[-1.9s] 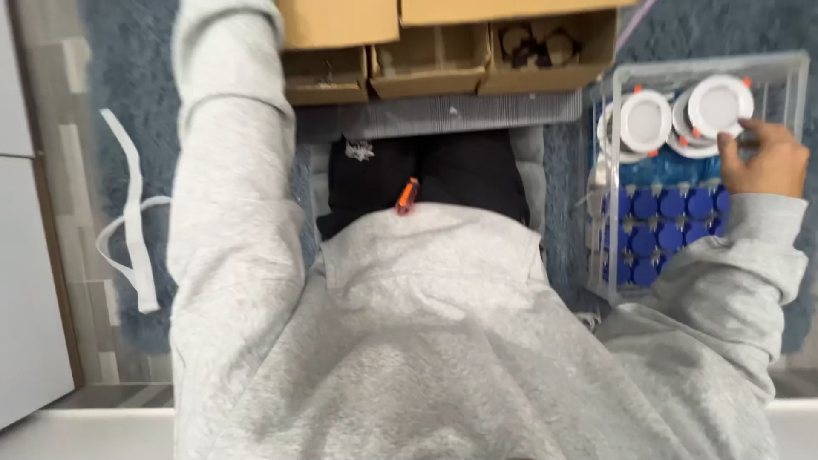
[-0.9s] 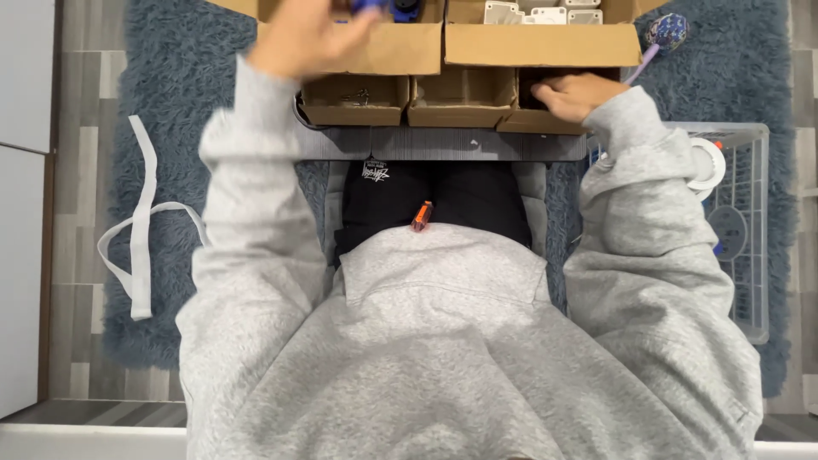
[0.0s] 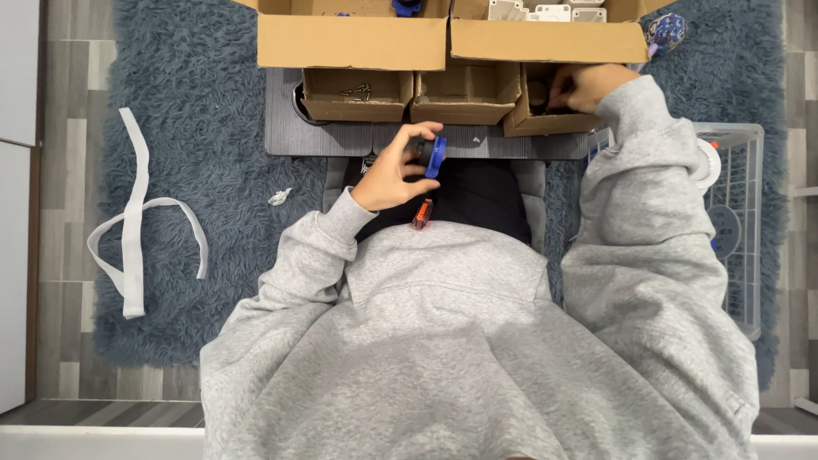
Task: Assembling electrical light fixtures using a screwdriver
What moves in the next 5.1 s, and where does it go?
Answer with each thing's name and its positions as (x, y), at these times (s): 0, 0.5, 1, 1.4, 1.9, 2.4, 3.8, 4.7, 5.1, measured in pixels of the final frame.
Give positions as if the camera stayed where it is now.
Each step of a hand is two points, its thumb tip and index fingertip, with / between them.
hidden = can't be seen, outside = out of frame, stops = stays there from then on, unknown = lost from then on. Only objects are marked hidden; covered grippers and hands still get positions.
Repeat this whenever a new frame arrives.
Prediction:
blue socket with flip lid: (432, 156) (433, 150) (438, 148) (439, 138) stops
black rubber gasket: hidden (569, 100) (511, 154) (474, 158) (460, 171) (443, 148) stops
left hand: (432, 188)/(430, 142) (435, 172)/(432, 129) (442, 170)/(437, 131) (457, 188)/(457, 153) (442, 178)/(448, 175) (429, 157)/(432, 152) (429, 151)/(427, 148) (432, 154)/(432, 156) (442, 168)/(426, 143)
right hand: (564, 99)/(555, 100) (579, 97)/(582, 81) (518, 155)/(517, 151) (496, 159)/(495, 143) (474, 163)/(472, 152) (455, 153)/(456, 149) (457, 146)/(456, 144) (457, 147)/(455, 149) (460, 153)/(456, 151)

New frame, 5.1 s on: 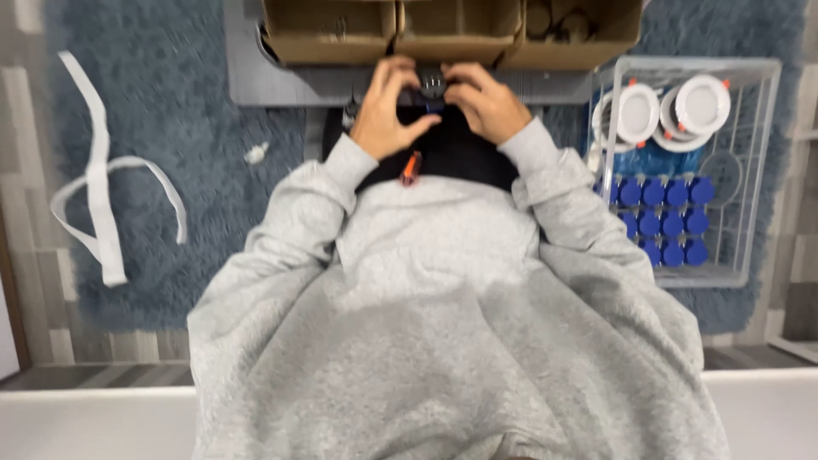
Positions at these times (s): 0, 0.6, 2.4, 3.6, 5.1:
blue socket with flip lid: (432, 87) (429, 86) (411, 107) (438, 139) (413, 131)
black rubber gasket: (432, 89) (429, 90) (416, 107) hidden hidden
white socket housing: hidden hidden outside (469, 141) (437, 130)
left hand: (434, 117)/(417, 89) (435, 115)/(407, 65) (411, 124)/(409, 87) (452, 169)/(433, 112) (432, 139)/(426, 106)
right hand: (453, 100)/(450, 97) (447, 101)/(447, 100) outside (452, 172)/(465, 119) (449, 21)/(441, 17)

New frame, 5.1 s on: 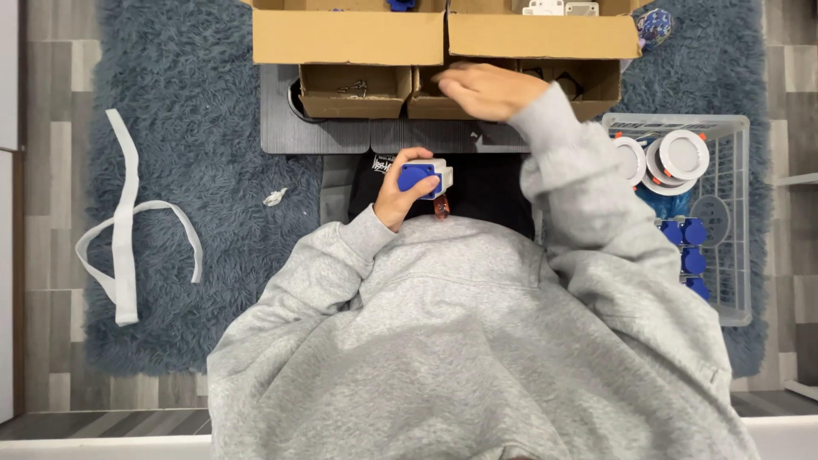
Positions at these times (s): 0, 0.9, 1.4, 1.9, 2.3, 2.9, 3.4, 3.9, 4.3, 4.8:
blue socket with flip lid: (417, 178) (412, 174) (410, 171) (413, 172) (421, 174) (430, 177) (449, 195) (448, 217) (437, 179) (408, 149)
white socket housing: (438, 176) (435, 175) (431, 172) (432, 170) (435, 163) (434, 159) (448, 172) (458, 192) (442, 159) (426, 142)
small gray plug: hidden (461, 80) (454, 171) (444, 166) (449, 167) hidden hidden hidden hidden hidden
left hand: (435, 184)/(428, 156) (428, 175)/(428, 154) (427, 162)/(425, 147) (431, 165)/(425, 148) (441, 175)/(428, 150) (454, 181)/(432, 151) (471, 200)/(453, 162) (461, 204)/(471, 192) (460, 196)/(447, 152) (428, 145)/(417, 126)
right hand: (447, 86)/(440, 82) (462, 88)/(458, 75) (453, 177)/(449, 161) (450, 176)/(447, 166) (451, 175)/(451, 168) (454, 168)/(454, 158) (466, 151)/(450, 173) (452, 156)/(460, 188) (455, 172)/(452, 183) (455, 204)/(434, 206)

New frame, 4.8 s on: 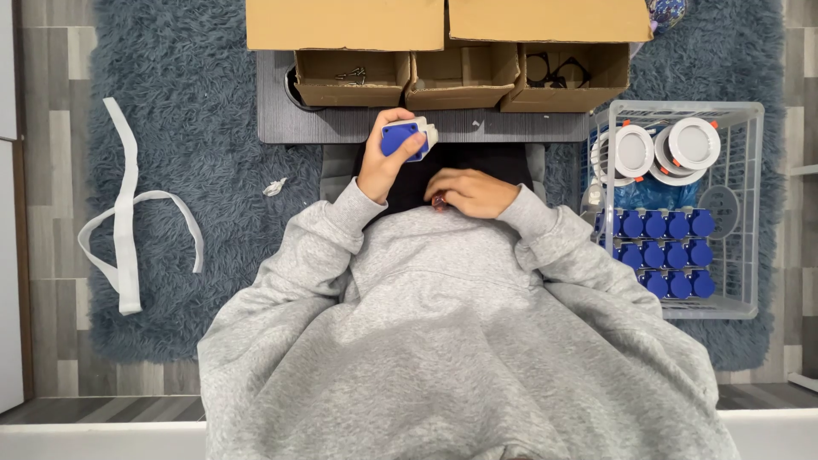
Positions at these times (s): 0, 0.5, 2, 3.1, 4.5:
blue socket with flip lid: (401, 141) (415, 131) (417, 130) stops
white socket housing: (421, 133) (406, 145) (411, 146) (417, 149) (417, 149)
orange-handled screwdriver: (438, 201) (442, 197) (418, 59) (497, 18) (546, 20)
small metal screw: hidden hidden hidden (365, 72) (367, 54)
left hand: (423, 136)/(411, 116) (432, 150)/(415, 107) (425, 157)/(404, 112) (392, 91)/(367, 59) (368, 62)/(369, 51)
right hand: (449, 197)/(428, 199) (439, 208)/(435, 198) (425, 62)/(438, 31) (504, 13)/outside (557, 11)/outside

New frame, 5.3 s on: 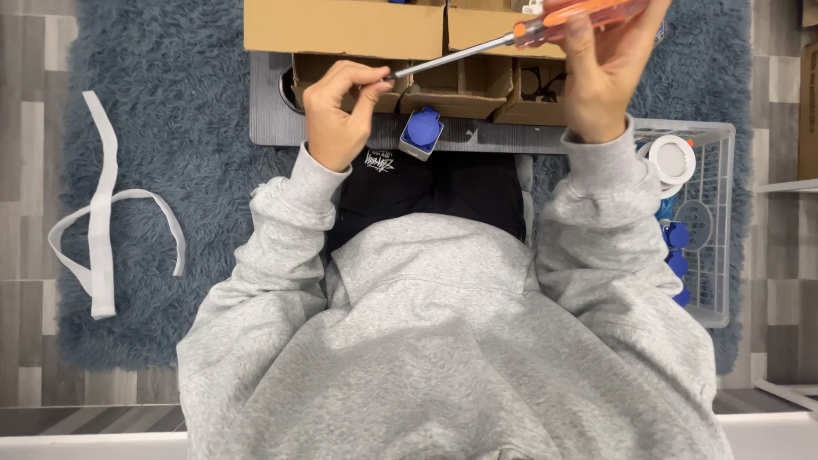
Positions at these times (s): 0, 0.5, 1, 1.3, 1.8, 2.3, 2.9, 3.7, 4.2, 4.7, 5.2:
orange-handled screwdriver: (569, 19) (532, 34) (496, 48) (489, 32) (487, 23) (478, 22) (481, 30) (482, 36) (479, 34) (477, 24) (478, 31)
small metal screw: (386, 78) (414, 97) (443, 116) (443, 117) (443, 119) (446, 119) (443, 118) hidden hidden hidden hidden
left hand: (389, 83)/(388, 74) (439, 151)/(433, 105) (435, 149)/(427, 111) stops

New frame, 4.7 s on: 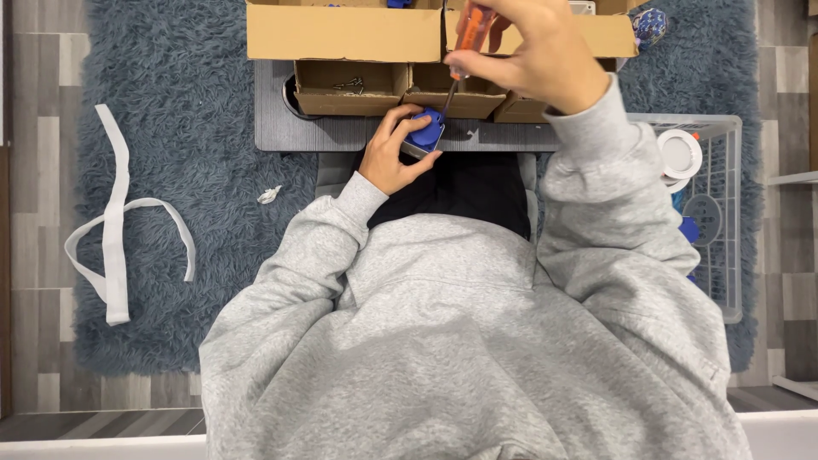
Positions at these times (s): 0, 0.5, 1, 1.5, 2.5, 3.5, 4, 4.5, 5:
orange-handled screwdriver: (472, 33) (473, 40) (469, 41) (471, 37) (475, 45) (470, 49) (477, 40) (467, 47) (446, 63)
right hand: (448, 58)/(462, 12) (474, 60)/(451, 18) (425, 45)/outside (449, 62)/(461, 11) (443, 36)/outside (464, 70)/(449, 9) (455, 43)/outside (451, 57)/(470, 18) (436, 73)/(447, 39)

